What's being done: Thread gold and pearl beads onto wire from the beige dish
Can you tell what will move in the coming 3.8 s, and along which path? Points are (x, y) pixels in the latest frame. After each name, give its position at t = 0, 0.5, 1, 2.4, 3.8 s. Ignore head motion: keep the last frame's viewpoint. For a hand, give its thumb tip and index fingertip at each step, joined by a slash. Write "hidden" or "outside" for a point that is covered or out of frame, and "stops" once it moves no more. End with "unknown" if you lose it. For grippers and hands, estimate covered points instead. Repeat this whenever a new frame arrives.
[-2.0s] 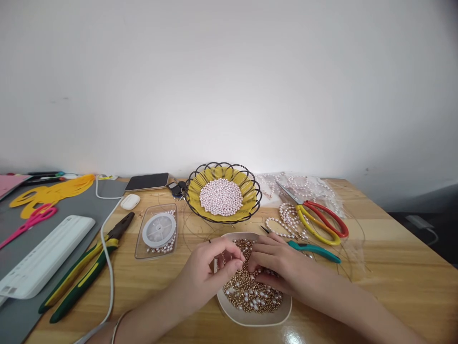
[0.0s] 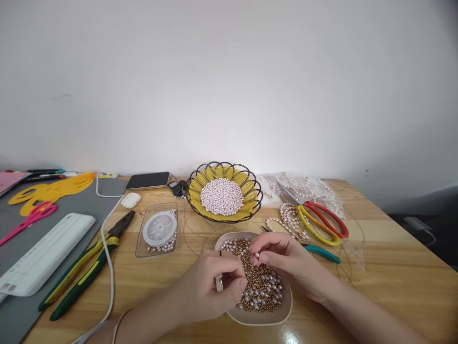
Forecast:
pearl bead: (257, 255) (259, 257) (261, 261) (256, 272) (247, 270)
left hand: (242, 283)/(232, 296) (243, 285)/(232, 297) (244, 290)/(234, 300) (246, 280)/(237, 293) (245, 273)/(237, 286)
right hand: (256, 259)/(252, 253) (259, 262)/(259, 258) (261, 269)/(260, 261) (255, 284)/(256, 273) (257, 256)/(258, 257)

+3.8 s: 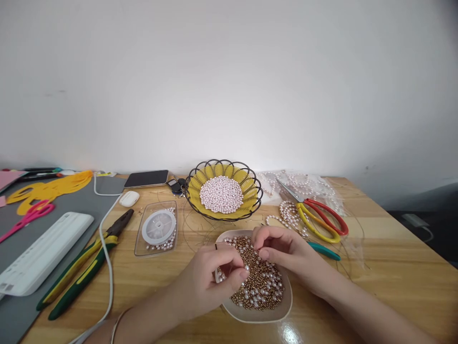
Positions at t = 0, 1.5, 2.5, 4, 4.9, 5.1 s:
right hand: (258, 254)/(258, 255) (261, 261)/(260, 256) (255, 281)/(267, 277) (257, 254)/(255, 249) (258, 258)/(255, 253) (258, 259)/(252, 252)

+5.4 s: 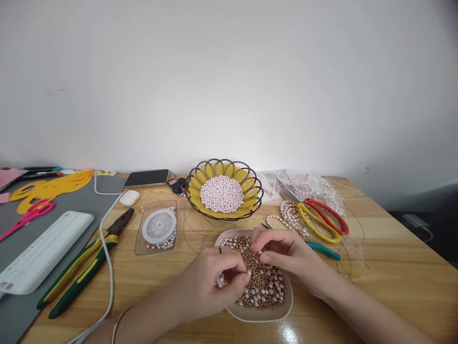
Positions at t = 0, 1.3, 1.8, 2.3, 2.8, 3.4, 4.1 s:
wire strand with pearl and gold beads: (221, 280) (222, 279) (220, 276) (221, 276) (219, 270) (219, 270) (220, 277)
pearl bead: (249, 272) (250, 272) (248, 266) (250, 267) (245, 260) (245, 261) (248, 269)
pearl bead: (259, 253) (260, 257) (261, 253) (257, 259) (248, 255) (248, 256) (251, 263)
left hand: (244, 276)/(237, 290) (245, 276)/(238, 291) (245, 270)/(238, 285) (244, 271)/(239, 286) (242, 263)/(239, 280) (242, 263)/(239, 280) (244, 271)/(236, 284)
right hand: (258, 258)/(254, 252) (258, 264)/(255, 258) (261, 263)/(252, 252) (257, 264)/(250, 259) (247, 265)/(255, 273) (252, 266)/(250, 276) (260, 255)/(260, 257)

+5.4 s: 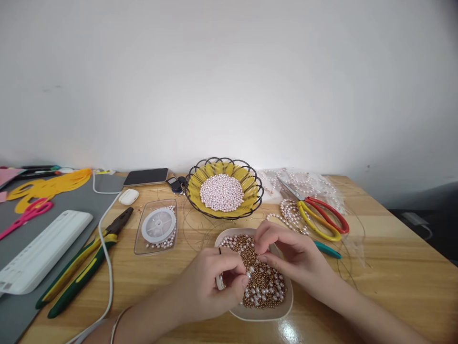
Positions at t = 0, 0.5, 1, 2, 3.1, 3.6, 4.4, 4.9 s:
wire strand with pearl and gold beads: (220, 282) (220, 282) (221, 278) (219, 271) (219, 271) (219, 272) (218, 272) (221, 275)
left hand: (243, 279)/(234, 291) (243, 279)/(234, 291) (245, 275)/(239, 288) (241, 262)/(237, 278) (242, 263)/(237, 278) (243, 266)/(236, 280) (241, 262)/(237, 278) (242, 269)/(236, 283)
right hand: (257, 253)/(260, 259) (261, 266)/(266, 271) (266, 273)/(255, 260) (253, 257)/(267, 271) (255, 265)/(268, 266) (257, 270)/(264, 271) (256, 262)/(264, 266) (252, 255)/(259, 256)

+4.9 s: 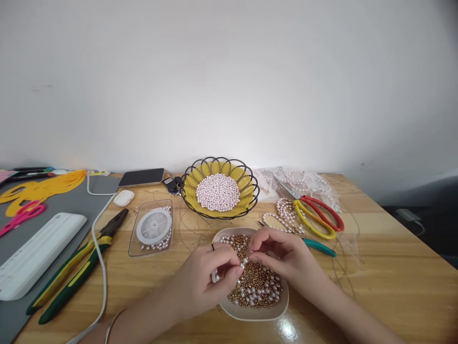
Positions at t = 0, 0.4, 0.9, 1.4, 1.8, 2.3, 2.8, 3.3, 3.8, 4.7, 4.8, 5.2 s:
wire strand with pearl and gold beads: (215, 276) (216, 279) (217, 282) (217, 283) (217, 283) (217, 280) (217, 277) (223, 265) (221, 267) (217, 276) (217, 276) (218, 280)
pearl bead: hidden (258, 251) (257, 255) (257, 256) (258, 262) (256, 268) (254, 261) (249, 251) (252, 261) (257, 269) (257, 269) (258, 274)
left hand: (237, 270)/(231, 284) (238, 271)/(230, 286) (237, 275)/(233, 290) (238, 277)/(233, 290) (238, 278)/(232, 291) (239, 274)/(235, 289) (240, 273)/(238, 284) (238, 263)/(235, 274) (242, 270)/(237, 280) (247, 282)/(241, 288) (247, 283)/(242, 289) (249, 286)/(242, 291)
right hand: (246, 255)/(254, 256) (257, 254)/(255, 252) (255, 258)/(254, 256) (255, 259)/(254, 256) (256, 266)/(256, 263) (256, 276)/(255, 268) (260, 253)/(256, 254) (251, 270)/(255, 277) (251, 271)/(257, 275) (268, 263)/(270, 268) (269, 263)/(268, 268) (269, 260)/(265, 264)

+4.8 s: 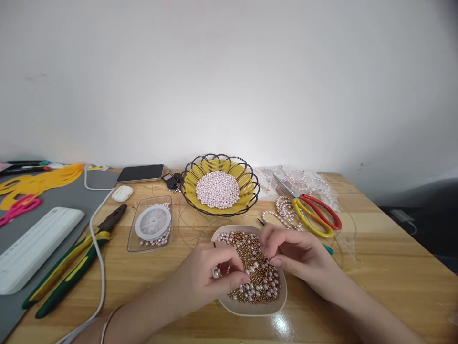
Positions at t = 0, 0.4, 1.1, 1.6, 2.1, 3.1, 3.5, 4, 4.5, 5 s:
left hand: (247, 279)/(241, 284) (249, 282)/(241, 287) (247, 282)/(242, 287) (248, 283)/(242, 288) (247, 282)/(242, 289) (248, 281)/(242, 288) (248, 279)/(244, 284) (245, 277)/(244, 284) (242, 269)/(241, 278) (243, 270)/(242, 279)
right hand: (269, 259)/(269, 264) (270, 256)/(266, 260) (269, 258)/(264, 262) (268, 256)/(264, 260) (267, 255)/(262, 259) (266, 262)/(265, 266) (262, 268)/(259, 272) (270, 256)/(261, 261) (254, 262)/(263, 265) (258, 262)/(262, 271)

